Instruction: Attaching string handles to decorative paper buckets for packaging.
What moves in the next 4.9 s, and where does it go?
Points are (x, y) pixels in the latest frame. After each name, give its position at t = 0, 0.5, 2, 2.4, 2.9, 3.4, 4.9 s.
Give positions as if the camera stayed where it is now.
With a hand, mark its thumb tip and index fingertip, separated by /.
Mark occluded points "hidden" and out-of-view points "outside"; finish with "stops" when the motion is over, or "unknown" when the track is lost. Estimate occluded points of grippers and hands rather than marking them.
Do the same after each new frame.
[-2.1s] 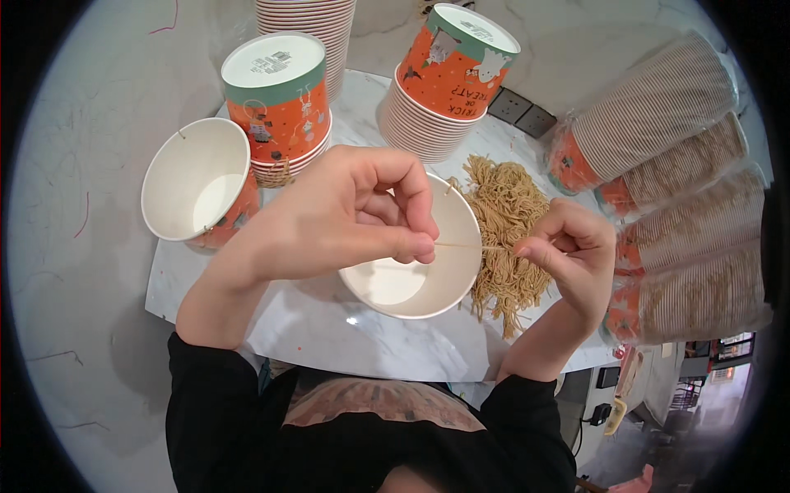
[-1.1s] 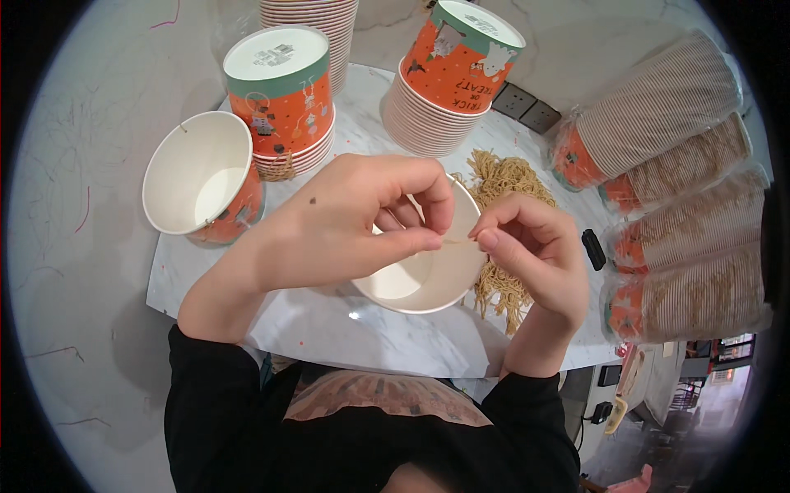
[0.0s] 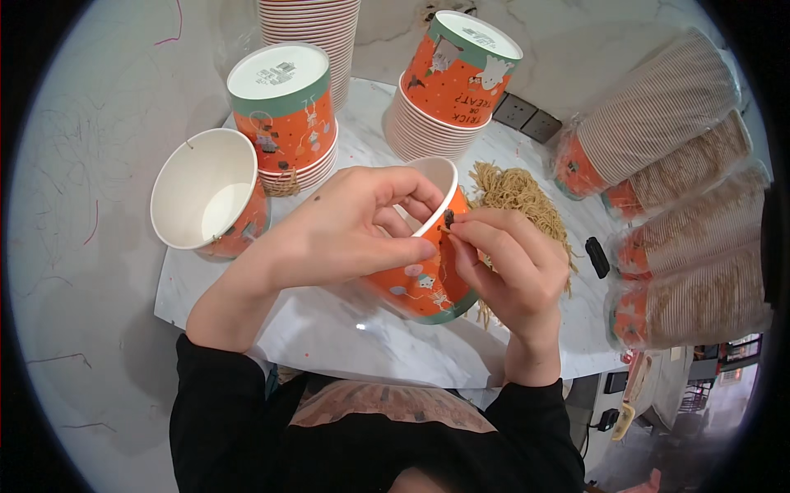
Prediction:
orange and green paper bucket: (422, 249) (412, 243) (434, 282) (435, 301) (413, 300) stops
piece of tan twine: (447, 229) hidden (456, 232) (431, 226) (380, 281) (360, 284) (381, 278)
left hand: (425, 251)/(443, 214) (430, 252)/(448, 215) (444, 242)/(445, 224) (400, 235)/(401, 214) (420, 218)/(396, 214) (375, 219)/(369, 206) (404, 215)/(411, 204)
right hand: (459, 242)/(466, 229) (453, 246)/(457, 228) (461, 250)/(463, 238) (466, 241)/(471, 233) (443, 227)/(447, 217) (444, 206)/(444, 202) (434, 224)/(441, 208)

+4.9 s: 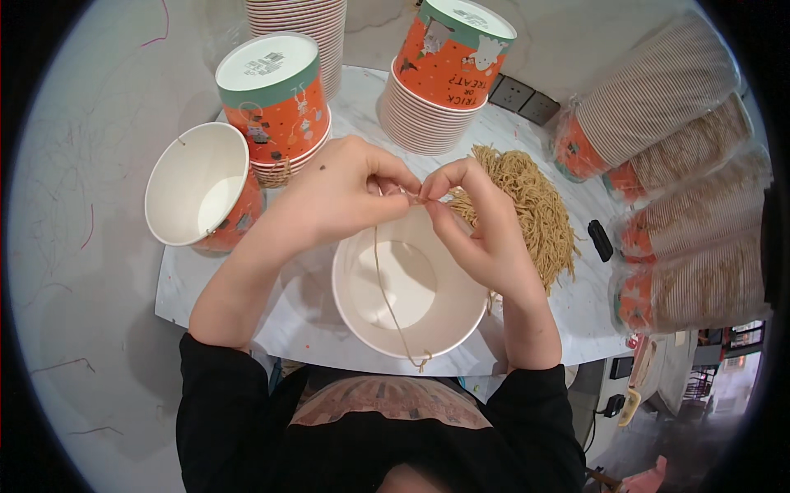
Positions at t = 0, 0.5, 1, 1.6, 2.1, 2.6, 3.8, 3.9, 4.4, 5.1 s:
piece of tan twine: (379, 265) (411, 271) (401, 265) (394, 266) (408, 262) (404, 254) (401, 259) (394, 258) (400, 256) (393, 255)
left hand: (401, 199)/(408, 188) (426, 198)/(417, 201) (426, 191)/(415, 194) (409, 197)/(404, 190) (422, 186)/(417, 179) (425, 183)/(423, 176) (420, 202)/(413, 197) (423, 196)/(412, 197) (421, 190)/(414, 193) (412, 184)/(408, 191)
right hand: (432, 208)/(438, 191) (421, 234)/(444, 216) (426, 215)/(438, 202) (433, 208)/(438, 199) (443, 185)/(446, 180) (443, 178)/(444, 177) (433, 190)/(429, 192) (431, 195)/(432, 191) stops

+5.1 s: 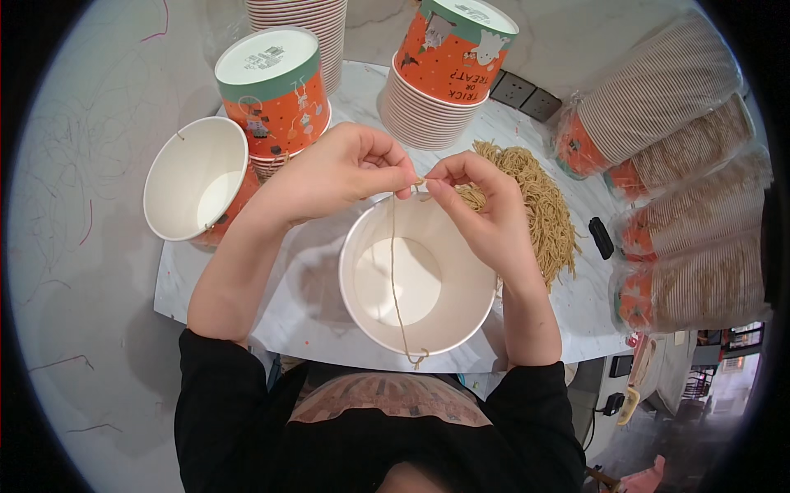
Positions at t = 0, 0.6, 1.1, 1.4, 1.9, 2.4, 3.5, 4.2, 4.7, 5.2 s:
piece of tan twine: (393, 250) (389, 247) (379, 254) (376, 254) (391, 253) (389, 254) (396, 261) (394, 260) (401, 250) (405, 243)
left hand: (413, 179)/(408, 185) (412, 163)/(412, 165) (406, 192)/(400, 190) (403, 190)/(394, 192) (420, 190)/(426, 187) (393, 192)/(401, 183) (396, 192)/(389, 195) (397, 185)/(386, 184) (398, 168)/(389, 172) (392, 162)/(392, 162)
right hand: (432, 191)/(435, 181) (435, 193)/(435, 187) (438, 197)/(439, 188) (441, 202)/(444, 194) (423, 212)/(432, 180) (428, 198)/(426, 191) (426, 197)/(429, 192) (434, 199)/(436, 193) (417, 181)/(417, 167) (414, 170)/(417, 164)

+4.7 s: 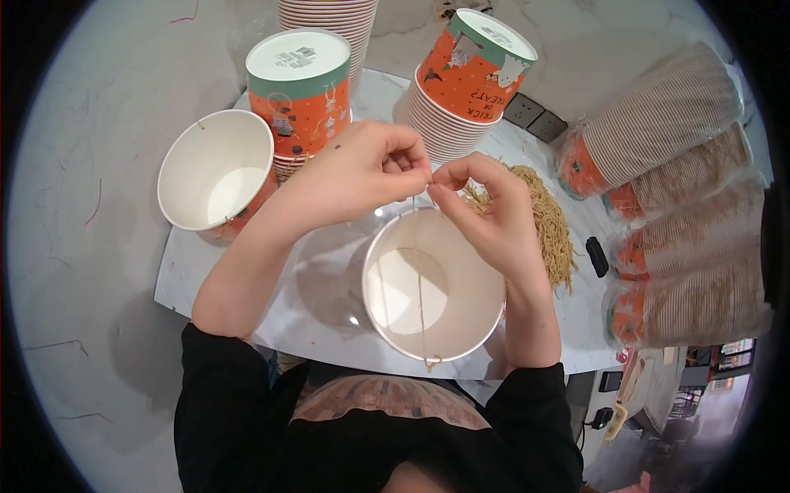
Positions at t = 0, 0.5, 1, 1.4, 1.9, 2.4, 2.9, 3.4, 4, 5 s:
orange and green paper bucket: (433, 285) (431, 283) (425, 277) (384, 293) (372, 295) (372, 291) (379, 286) (366, 298) (411, 333) (407, 300)
piece of tan twine: (418, 256) (422, 249) (417, 235) (374, 227) (380, 228) (371, 231) (361, 230) (359, 232) (349, 309) (347, 277)
left hand: (423, 178)/(413, 181) (418, 172)/(416, 172) (418, 148)/(405, 133) (416, 139)/(404, 133) (432, 172)/(436, 169) (419, 190)/(417, 183) (407, 183)/(402, 183) (401, 190)/(392, 189) (418, 259)/(426, 252) (436, 213)/(423, 209)
right hand: (438, 193)/(439, 179) (436, 182)/(437, 176) (432, 190)/(433, 188) (444, 221)/(437, 221) (447, 223)/(438, 199) (457, 239)/(445, 232) (456, 228)/(445, 219) (443, 248)/(433, 241) (439, 251)/(436, 243) (448, 209)/(447, 207)

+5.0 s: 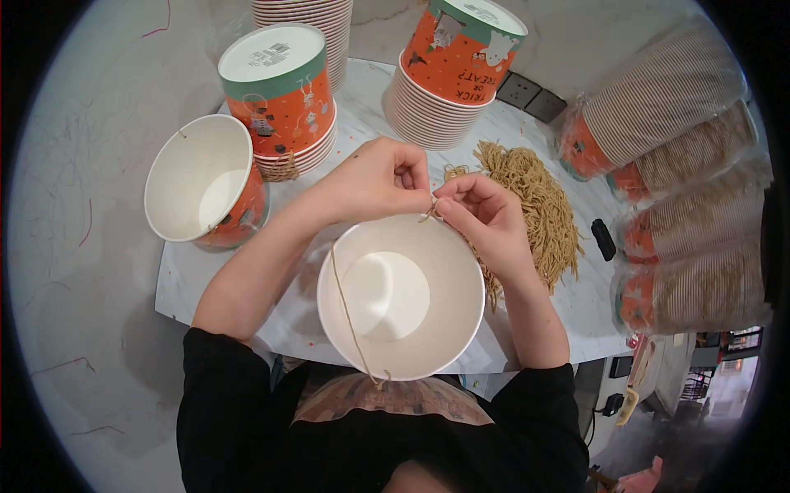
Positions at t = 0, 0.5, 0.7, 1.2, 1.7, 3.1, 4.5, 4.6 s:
orange and green paper bucket: (401, 297) (403, 290) (409, 294) (413, 284) (417, 294) (425, 301) (414, 297) (414, 296)
piece of tan twine: (337, 277) (331, 274) (340, 277) (342, 277) (347, 280) (353, 299) (344, 281) (343, 280)
left hand: (427, 204)/(413, 200) (433, 197)/(432, 206) (434, 196)/(434, 204) (440, 185)/(440, 193) (445, 204)/(446, 209) (446, 201)/(429, 201) (434, 191)/(426, 195) (435, 200)/(428, 203)
right hand: (439, 199)/(438, 196) (454, 194)/(452, 195) (460, 191)/(458, 194) (469, 186)/(464, 187) (463, 193)/(464, 192) (443, 210)/(437, 213) (445, 209)/(447, 212) (443, 208)/(445, 214)

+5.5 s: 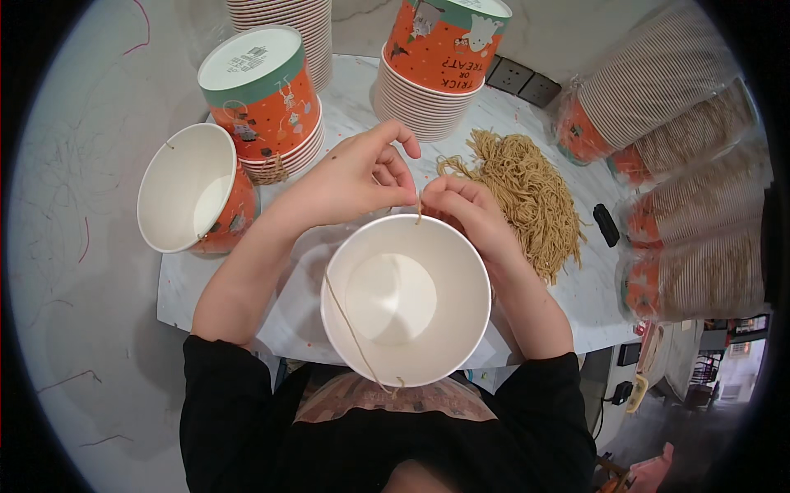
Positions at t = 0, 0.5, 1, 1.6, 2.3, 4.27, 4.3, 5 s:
orange and green paper bucket: (406, 299) (394, 296) (400, 299) (404, 305) (437, 298) (254, 71) (252, 75) (294, 100)
orange and green paper bucket: (196, 190) (196, 190) (196, 190) (196, 190) (196, 190) (191, 209) (184, 224) (173, 135)
piece of tan twine: (331, 290) (325, 273) (329, 278) (338, 276) (386, 357) (260, 181) (244, 188) hidden
left hand: (411, 199)/(412, 161) (412, 200)/(418, 171) (411, 209)/(419, 181) (403, 216)/(414, 193) (377, 340)/(406, 304) (199, 271)/(191, 255) (192, 284)/(186, 272) (113, 238)/(109, 199)
right hand: (426, 201)/(421, 204) (424, 221)/(417, 205) (422, 222)/(421, 208) (449, 214)/(431, 204) (508, 336)/(506, 294) (214, 70)/(287, 5) (216, 72)/(287, 6) (255, 65)/(272, 28)

